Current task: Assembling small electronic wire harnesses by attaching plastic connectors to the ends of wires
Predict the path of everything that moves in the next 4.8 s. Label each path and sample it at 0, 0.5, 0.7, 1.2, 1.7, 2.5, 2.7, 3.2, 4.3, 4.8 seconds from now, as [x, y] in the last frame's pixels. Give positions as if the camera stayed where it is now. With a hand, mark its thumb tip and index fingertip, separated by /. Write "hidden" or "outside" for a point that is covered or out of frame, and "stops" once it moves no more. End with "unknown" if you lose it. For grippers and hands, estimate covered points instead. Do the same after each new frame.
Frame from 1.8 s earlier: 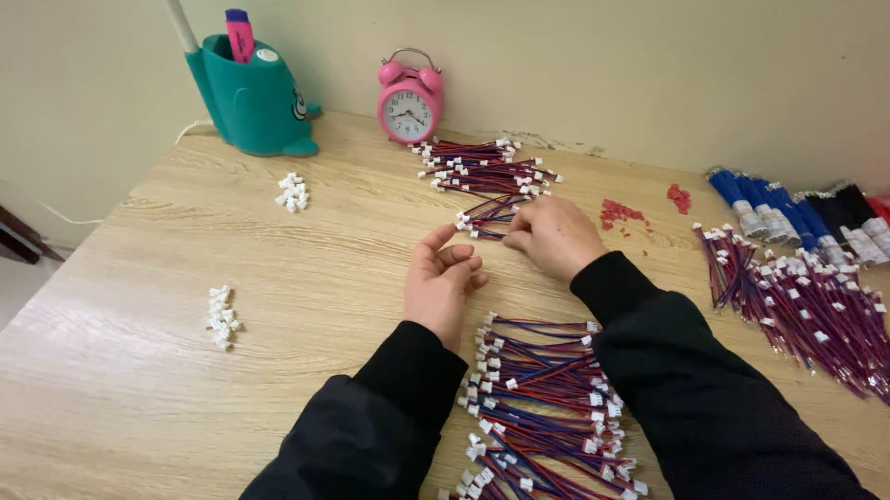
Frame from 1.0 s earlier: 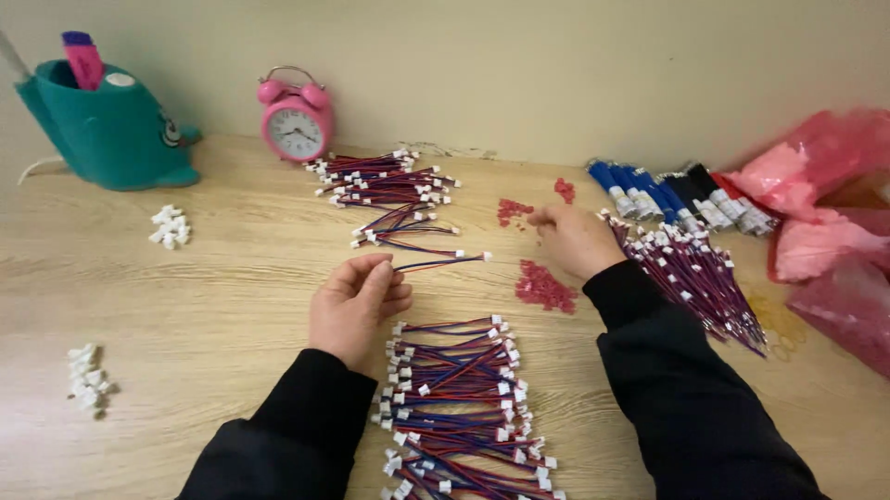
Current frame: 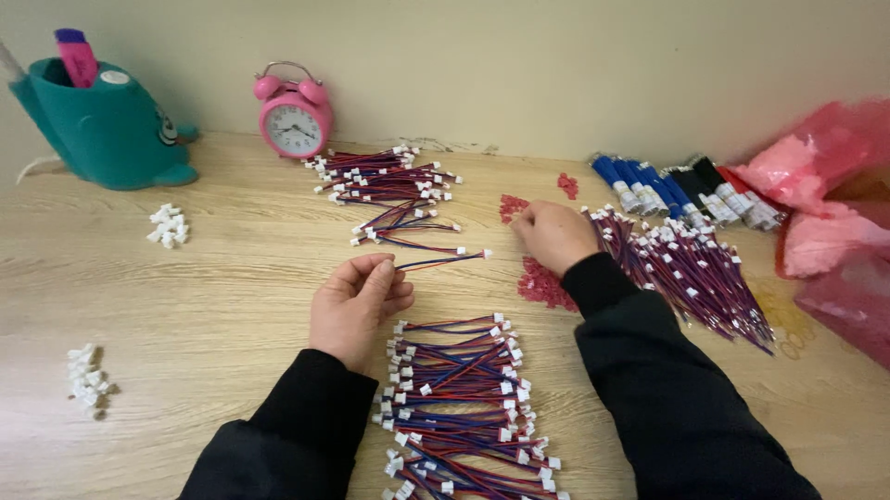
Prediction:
red and blue wire with white connectors: [437, 261] [431, 262] [427, 262] [427, 263] [421, 255] [434, 265] [440, 269] [438, 273] [446, 282] hidden
left hand: [386, 265]/[391, 260] [390, 264]/[394, 259] [390, 265]/[393, 258] [391, 266]/[394, 258] [393, 268]/[396, 255] [401, 273]/[395, 262] [403, 274]/[394, 260] [398, 274]/[387, 258] [378, 269]/[359, 237] [368, 261]/[350, 244]
right hand: [517, 223]/[522, 225] [456, 231]/[455, 238] [450, 234]/[446, 246] [448, 236]/[447, 249] [425, 266]/[423, 253] [407, 276]/[397, 272] [408, 276]/[408, 265] [405, 279]/[399, 278] [418, 278]/[410, 286] [425, 257]/[437, 253]

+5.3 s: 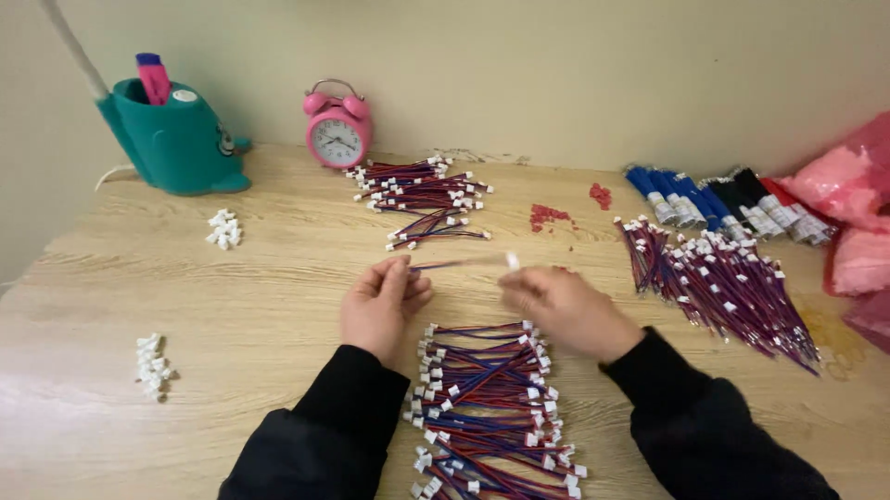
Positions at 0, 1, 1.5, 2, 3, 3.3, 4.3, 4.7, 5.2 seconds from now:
red and blue wire with white connectors: [459, 262] [469, 263] [453, 260] [451, 265] [477, 282] [479, 285] [477, 339] hidden hidden
red and blue wire with white connectors: hidden [452, 233] [452, 233] [452, 233] [452, 233] [452, 233] [452, 233] [436, 237] [462, 273]
left hand: [401, 266]/[406, 260] [416, 273]/[416, 262] [415, 272]/[418, 262] [422, 276]/[425, 263] [442, 285]/[435, 266] [438, 285]/[430, 266] [428, 279]/[418, 250] [424, 303]/[411, 267] [429, 273]/[433, 272]
right hand: [507, 297]/[503, 300] [565, 245]/[573, 248] [486, 268]/[479, 246] [450, 285]/[447, 267] [443, 287]/[445, 281] [440, 287]/[442, 284] [459, 330]/[446, 337] [445, 243]/[451, 233] [482, 269]/[481, 267]

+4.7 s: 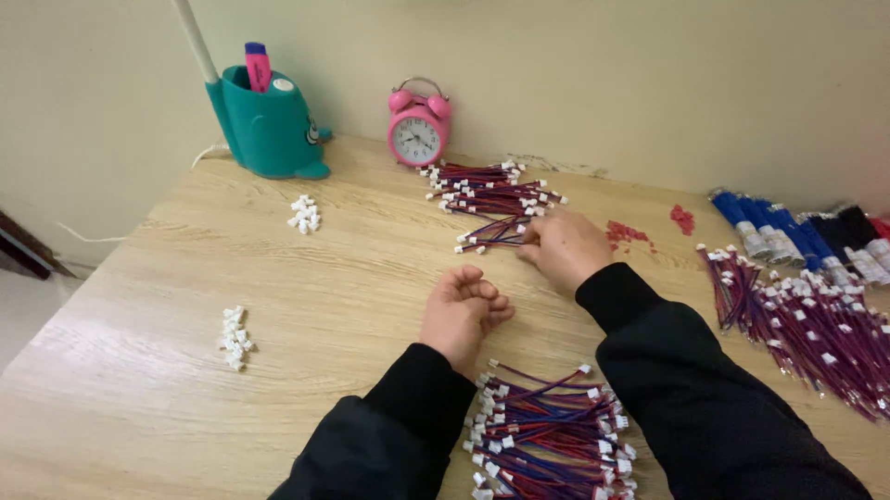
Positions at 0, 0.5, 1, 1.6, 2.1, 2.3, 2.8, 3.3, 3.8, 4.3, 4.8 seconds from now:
red and blue wire with white connectors: [509, 244] [537, 286] [549, 281] [551, 283] [534, 283] [535, 283] [536, 287] [563, 285] [557, 296] stops
left hand: [490, 310]/[480, 272] [500, 281]/[503, 280] [497, 282]/[500, 278] [499, 280]/[505, 277] [499, 281]/[506, 273] [503, 282]/[505, 277] [505, 284]/[509, 279] [507, 289]/[500, 269] stops
right hand: [518, 252]/[524, 243] [561, 284]/[558, 282] [653, 255]/[658, 253] [636, 245]/[640, 246] [558, 278]/[552, 273] [550, 281]/[541, 276] [541, 293]/[537, 280] [540, 296]/[530, 281] [530, 299]/[524, 288] [524, 302]/[528, 306] [528, 301]/[524, 299]

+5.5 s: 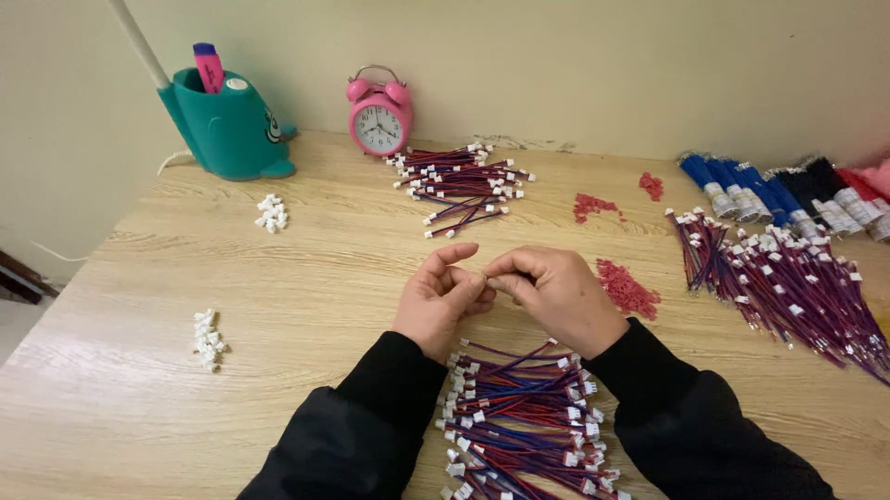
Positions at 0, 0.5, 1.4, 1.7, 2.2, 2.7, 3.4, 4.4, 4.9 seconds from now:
red and blue wire with white connectors: [477, 218] [477, 218] [477, 218] [477, 218] [470, 221] [495, 268] [521, 258] [495, 267] [529, 264]
left hand: [481, 279]/[473, 250] [479, 275]/[471, 246] [487, 283]/[480, 251] [466, 268]/[456, 240] [461, 279]/[442, 243] [462, 260]/[469, 256] [469, 268]/[479, 257] [468, 269]/[471, 257] [476, 269]/[469, 253]
right hand: [489, 276]/[483, 273] [486, 278]/[482, 275] [499, 284]/[485, 279] [506, 277]/[491, 269] [476, 221]/[476, 212] [515, 270]/[520, 266] [616, 215]/[622, 216] [496, 273]/[494, 255] [484, 272]/[480, 265]

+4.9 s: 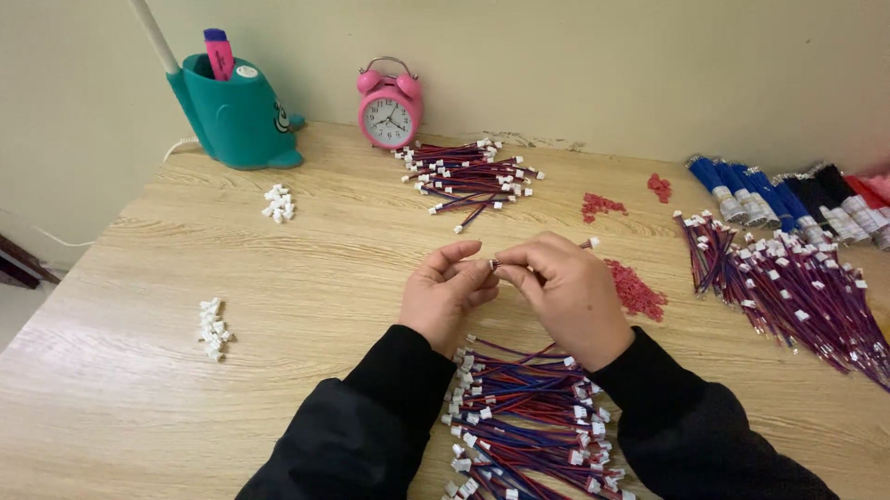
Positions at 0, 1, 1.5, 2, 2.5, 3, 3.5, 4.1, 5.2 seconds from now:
red and blue wire with white connectors: hidden hidden hidden hidden [479, 223] [517, 264] [521, 244] [510, 256] [499, 257]
left hand: [484, 264]/[476, 248] [484, 267]/[476, 248] [479, 262]/[472, 236] [465, 264]/[449, 237] [469, 261]/[449, 237] [477, 260]/[479, 257] [479, 261]/[481, 261] [478, 264]/[479, 257] [472, 256]/[474, 250]
right hand: [494, 267]/[490, 259] [506, 273]/[500, 266] [512, 272]/[506, 268] [481, 208]/[479, 202] [495, 218]/[497, 214] [548, 261]/[548, 257] [604, 224]/[604, 216] [606, 241]/[603, 232] [500, 265]/[493, 248]

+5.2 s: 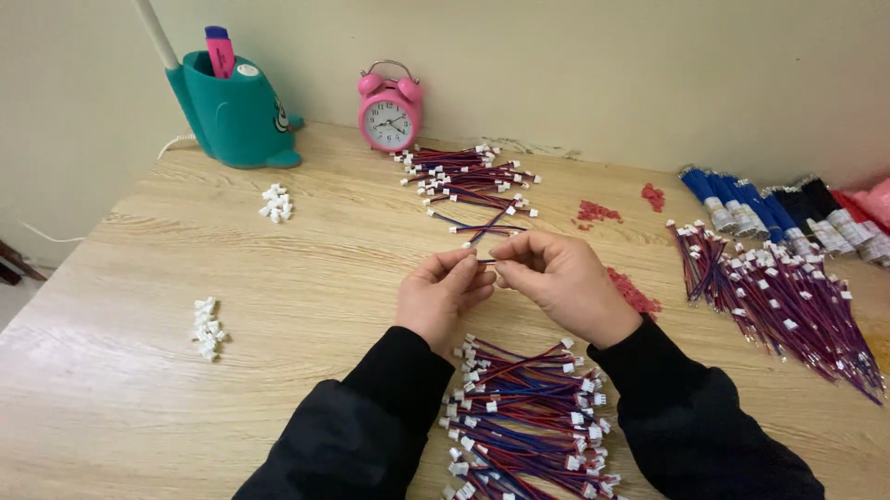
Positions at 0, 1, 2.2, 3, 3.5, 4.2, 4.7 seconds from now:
red and blue wire with white connectors: [501, 261] [518, 268] [522, 274] [517, 334] stops
red and blue wire with white connectors: [494, 226] [494, 226] [494, 226] [493, 225] [501, 265] [520, 265] [523, 267]
left hand: [473, 260]/[474, 254] [475, 264]/[474, 255] [477, 268]/[469, 250] [459, 271]/[443, 239] [468, 257]/[471, 254] [473, 259]/[480, 254] [474, 260]/[482, 257]
right hand: [502, 269]/[495, 252] [493, 270]/[490, 266] [492, 273]/[490, 272] [500, 234]/[501, 227] [519, 265]/[528, 265] [629, 262]/[618, 256] [639, 273]/[619, 266]

